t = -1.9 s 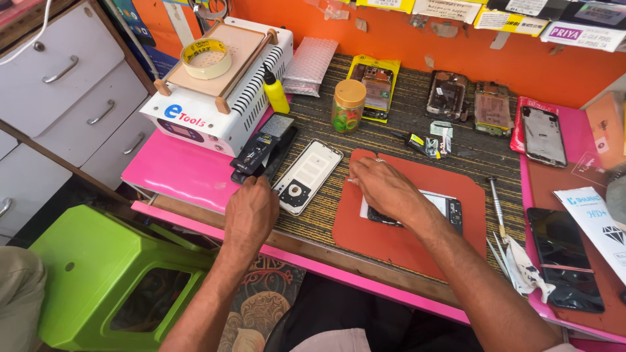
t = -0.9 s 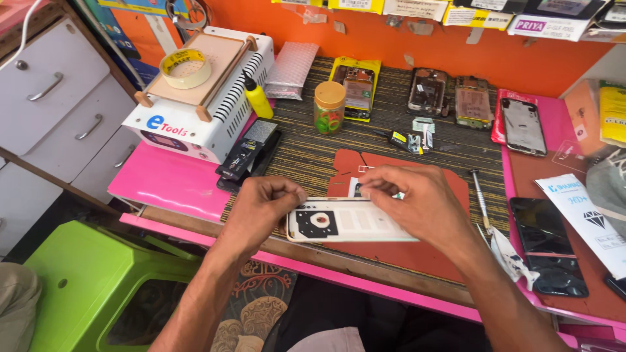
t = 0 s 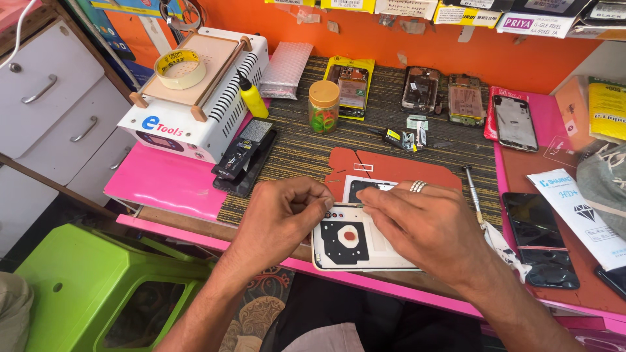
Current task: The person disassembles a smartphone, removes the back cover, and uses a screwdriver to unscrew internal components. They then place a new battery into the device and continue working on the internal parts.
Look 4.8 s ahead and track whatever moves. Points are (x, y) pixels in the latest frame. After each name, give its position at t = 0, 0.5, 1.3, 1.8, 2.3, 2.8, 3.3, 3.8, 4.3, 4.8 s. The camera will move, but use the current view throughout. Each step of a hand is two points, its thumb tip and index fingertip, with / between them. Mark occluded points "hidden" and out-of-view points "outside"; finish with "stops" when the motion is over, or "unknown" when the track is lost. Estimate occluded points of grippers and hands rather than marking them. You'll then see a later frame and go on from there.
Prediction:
white phone back cover: (383, 239) (387, 243) (372, 242) (368, 238) (370, 240) (378, 234) (380, 236) (379, 236) (378, 229) (401, 185)
left hand: (326, 202)/(327, 205) (326, 214)/(329, 214) (350, 219)/(336, 204) (351, 214)/(340, 209) (358, 216)/(351, 216) (362, 210)/(357, 212) (355, 212)/(359, 210) (354, 212)/(359, 208) (352, 206)/(356, 206) (369, 161)/(372, 167)
right hand: (369, 214)/(367, 196) (370, 212)/(363, 192) (365, 214)/(363, 194) (366, 213)/(367, 189) (374, 212)/(378, 191) (396, 229)/(385, 213) (385, 233)/(372, 213) (386, 236)/(371, 213) (388, 227)/(374, 204) (415, 214)/(423, 153)

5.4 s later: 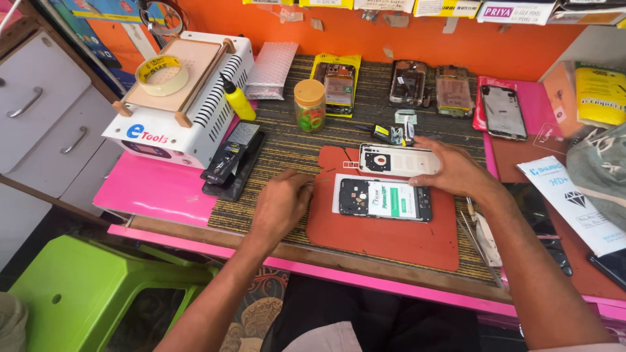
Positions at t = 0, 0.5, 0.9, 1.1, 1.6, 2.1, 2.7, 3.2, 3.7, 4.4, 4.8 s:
left hand: (308, 188)/(311, 180) (340, 168)/(349, 161) (377, 172)/(386, 167) (374, 160)/(383, 155) (338, 157)/(337, 157) stops
right hand: (412, 185)/(417, 138) (409, 170)/(406, 158) (406, 178)/(403, 171) (402, 180)/(402, 172) (389, 180)/(391, 178) (405, 174)/(396, 174) (396, 176)/(391, 171) (404, 173)/(392, 172) (406, 174)/(397, 173) (390, 177)/(392, 175) (391, 177)/(383, 172)

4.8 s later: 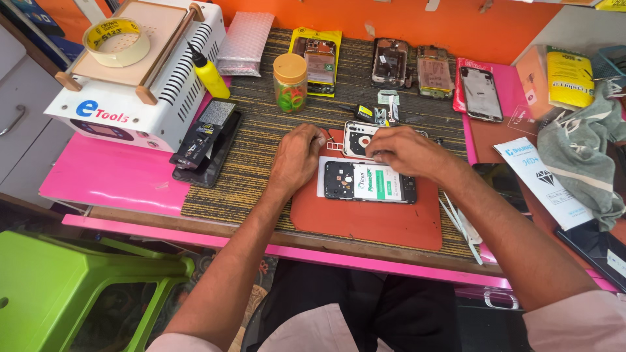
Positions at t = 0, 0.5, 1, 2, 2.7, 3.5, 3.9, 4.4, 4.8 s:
left hand: (321, 138)/(320, 138) (321, 139)/(321, 140) (320, 140)/(320, 139) (319, 140)/(320, 139) (320, 140)/(320, 140) (326, 142)/(325, 141) (362, 152)/(366, 149) (362, 157)/(368, 154) (361, 158)/(367, 158)
right hand: (376, 159)/(368, 154) (388, 153)/(375, 156) (378, 158)/(368, 152) (386, 159)/(378, 156) (377, 157)/(369, 153) (467, 139)/(467, 137) (411, 151)/(408, 143) (388, 162)/(385, 156) (391, 161)/(385, 158)

